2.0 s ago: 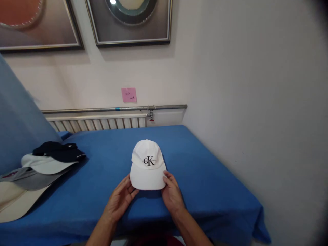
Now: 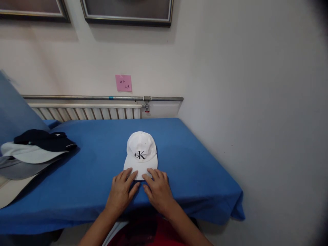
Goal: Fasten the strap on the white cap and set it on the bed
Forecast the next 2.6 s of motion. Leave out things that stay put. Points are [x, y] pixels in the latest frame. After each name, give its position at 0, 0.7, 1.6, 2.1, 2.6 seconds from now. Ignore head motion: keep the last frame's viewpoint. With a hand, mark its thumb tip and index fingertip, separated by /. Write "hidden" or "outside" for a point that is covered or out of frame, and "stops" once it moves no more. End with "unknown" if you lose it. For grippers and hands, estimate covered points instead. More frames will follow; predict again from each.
left hand: [137, 182]/[138, 172] [137, 180]/[138, 173] [128, 173]/[126, 168] stops
right hand: [145, 184]/[141, 175] [144, 182]/[141, 176] [153, 176]/[149, 171] [156, 177]/[151, 174] [156, 179]/[150, 177]

